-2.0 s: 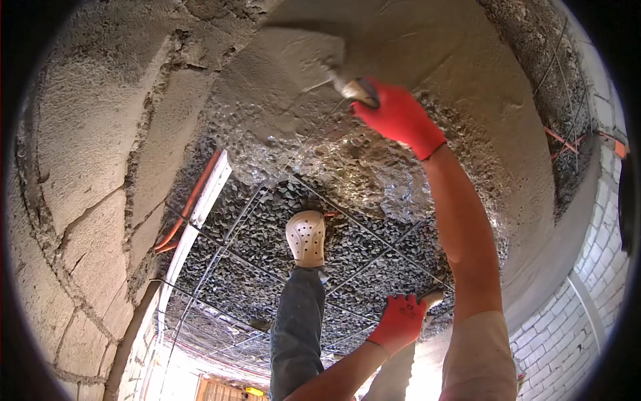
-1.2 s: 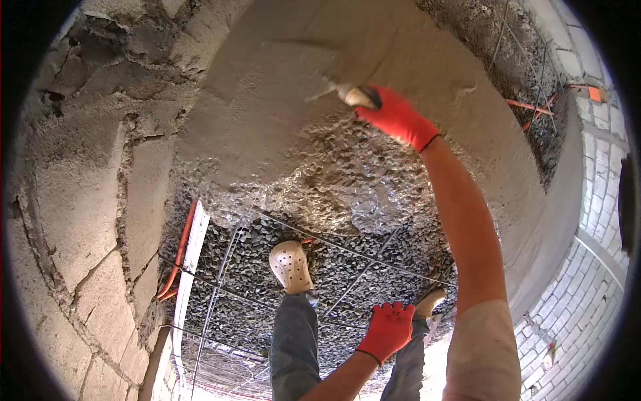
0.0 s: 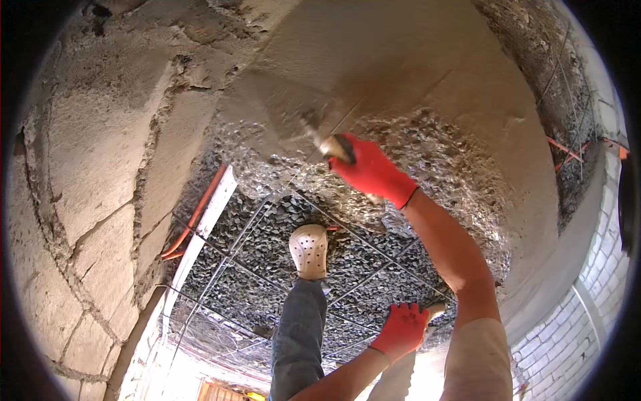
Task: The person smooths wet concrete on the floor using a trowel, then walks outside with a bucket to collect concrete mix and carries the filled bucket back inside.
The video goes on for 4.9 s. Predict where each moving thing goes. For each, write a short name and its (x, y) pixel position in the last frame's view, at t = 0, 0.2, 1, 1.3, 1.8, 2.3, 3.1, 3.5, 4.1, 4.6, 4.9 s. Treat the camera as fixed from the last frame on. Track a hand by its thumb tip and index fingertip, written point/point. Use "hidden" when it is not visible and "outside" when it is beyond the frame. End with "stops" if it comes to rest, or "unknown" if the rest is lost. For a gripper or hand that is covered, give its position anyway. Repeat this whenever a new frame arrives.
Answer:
pointed trowel with wooden handle: (312, 128) (305, 162) (489, 77) (477, 53) (421, 49) (313, 168) (465, 88) (495, 89) (436, 30) (340, 104) (297, 181)
right hand: (334, 160)/(338, 145) (337, 193)/(338, 165) (482, 84)/(481, 89) (478, 60)/(470, 65) (422, 64)/(420, 69) (341, 201)/(341, 180) (466, 109)/(466, 103) (492, 99)/(488, 100) (433, 38)/(431, 50) (358, 134)/(361, 124) (330, 216)/(330, 195)

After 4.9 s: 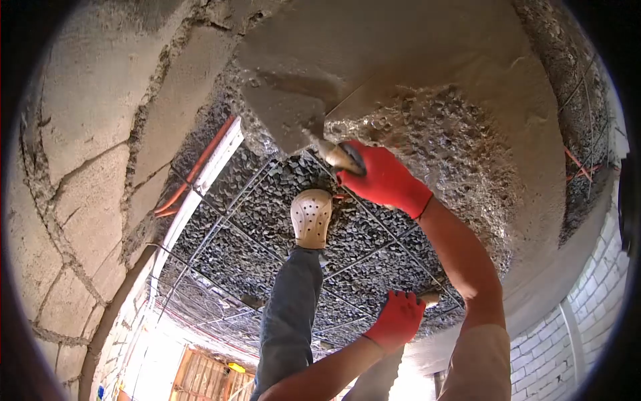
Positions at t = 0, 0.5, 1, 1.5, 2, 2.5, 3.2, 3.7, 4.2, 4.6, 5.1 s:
pointed trowel with wooden handle: (312, 132) (392, 160) (363, 161) (447, 206) (469, 186) (375, 204) (369, 190) (371, 190) (411, 213) (491, 189) (506, 92)
left hand: (411, 320)/(417, 301) (407, 328)/(410, 309) (404, 323)/(408, 306) (402, 324)/(406, 306) (402, 322)/(407, 304) (402, 319)/(405, 302) (399, 322)/(400, 307) (396, 319)/(401, 306) (395, 321)/(399, 304) (408, 314)/(413, 297) (421, 311)/(427, 292)
right hand: (345, 175)/(347, 153) (415, 216)/(419, 182) (415, 189)/(394, 162) (458, 250)/(470, 222) (457, 233)/(464, 219) (387, 245)/(392, 227) (373, 231)/(377, 214) (377, 230)/(381, 211) (411, 255)/(416, 234) (481, 219)/(482, 209) (499, 111)/(491, 110)

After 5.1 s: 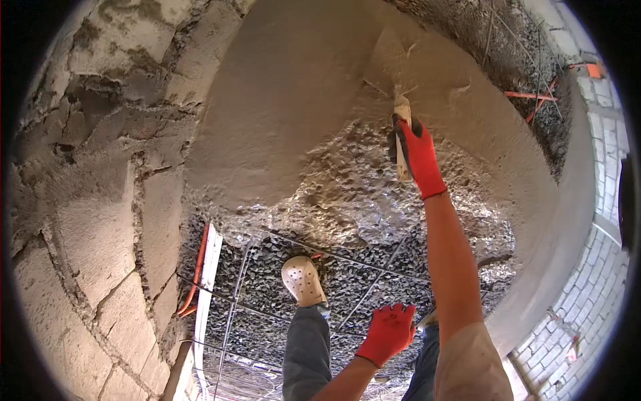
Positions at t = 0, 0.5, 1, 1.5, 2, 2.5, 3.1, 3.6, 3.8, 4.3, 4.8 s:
pointed trowel with wooden handle: (400, 98) (368, 177) (427, 252) (480, 274) (494, 268) (401, 259) (258, 264) (308, 266) (332, 270) (344, 265) (397, 255)
left hand: (413, 326)/(411, 308) (408, 330)/(406, 312) (399, 334)/(398, 320) (425, 326)/(425, 313) (435, 334)/(435, 320) (418, 345)/(418, 328) (407, 351)/(404, 332) (407, 354)/(403, 335) (408, 353)/(405, 334) (410, 351)/(407, 332) (414, 345)/(413, 327)
right hand: (399, 122)/(397, 123) (385, 214)/(383, 204) (442, 287)/(443, 270) (485, 301)/(487, 287) (495, 300)/(498, 287) (425, 298)/(425, 279) (307, 274)/(283, 258) (358, 285)/(337, 264) (376, 292)/(360, 269) (384, 295)/(374, 267) (412, 296)/(420, 275)

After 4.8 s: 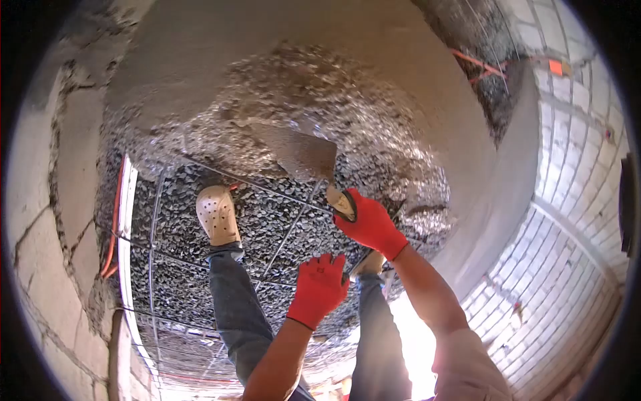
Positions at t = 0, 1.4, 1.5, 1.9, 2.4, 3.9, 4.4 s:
pointed trowel with wooden handle: (319, 170) (341, 169) (343, 169) (317, 122) (239, 16) (186, 58) (229, 7)
left hand: (347, 281)/(343, 259) (350, 276)/(347, 256) (350, 275)/(347, 254) (346, 272)/(339, 248) (331, 263)/(322, 236) (338, 253)/(328, 218) (338, 249)/(329, 215)
right hand: (338, 219)/(346, 196) (348, 200)/(352, 190) (351, 200)/(354, 190) (332, 159)/(334, 146) (249, 55)/(268, 37) (203, 72)/(209, 67) (230, 13)/(234, 20)

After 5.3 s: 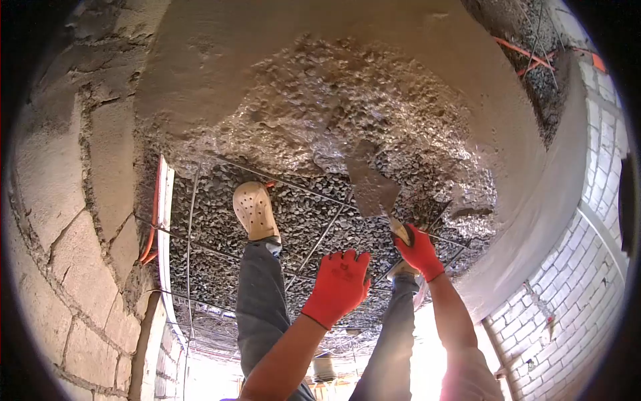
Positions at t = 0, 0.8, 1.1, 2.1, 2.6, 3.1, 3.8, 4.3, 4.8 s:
pointed trowel with wooden handle: (385, 209) (359, 99) outside outside outside (232, 19) (408, 96) (543, 275) (554, 308)
left hand: (367, 279)/(366, 256) (356, 275)/(354, 251) (347, 266)/(341, 237) (347, 249)/(340, 209) (348, 245)/(341, 207) (350, 246)/(343, 213) (362, 257)/(354, 233) outside outside
right hand: (395, 238)/(400, 225) (367, 131)/(369, 124) (284, 1)/(303, 1) outside outside (237, 32)/(248, 30) (394, 129)/(411, 106) (525, 300)/(535, 286) (545, 317)/(551, 304)

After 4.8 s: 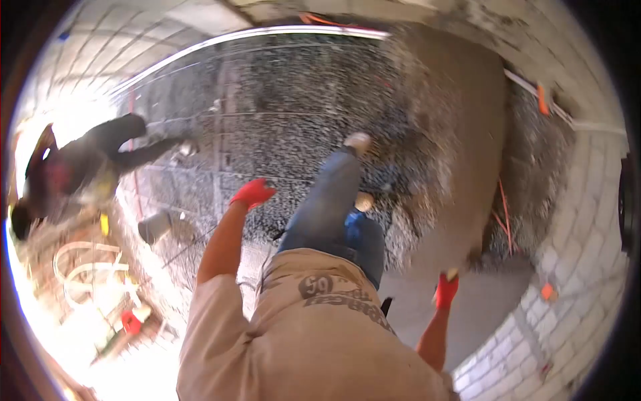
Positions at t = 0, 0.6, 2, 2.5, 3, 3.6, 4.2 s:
pointed trowel with wooden handle: (453, 271) (433, 215) (343, 321) (318, 397) outside outside outside
left hand: (274, 194)/(266, 185) (225, 154)/(227, 151) (203, 210)/(204, 204) (185, 214)/(187, 210) (197, 184)/(200, 181) (186, 172)/(189, 169) (183, 177)/(185, 175)
right hand: (443, 272)/(450, 269) (420, 217)/(424, 224) (327, 318)/(325, 316) (315, 399)/(318, 394) outside outside outside/(254, 399)

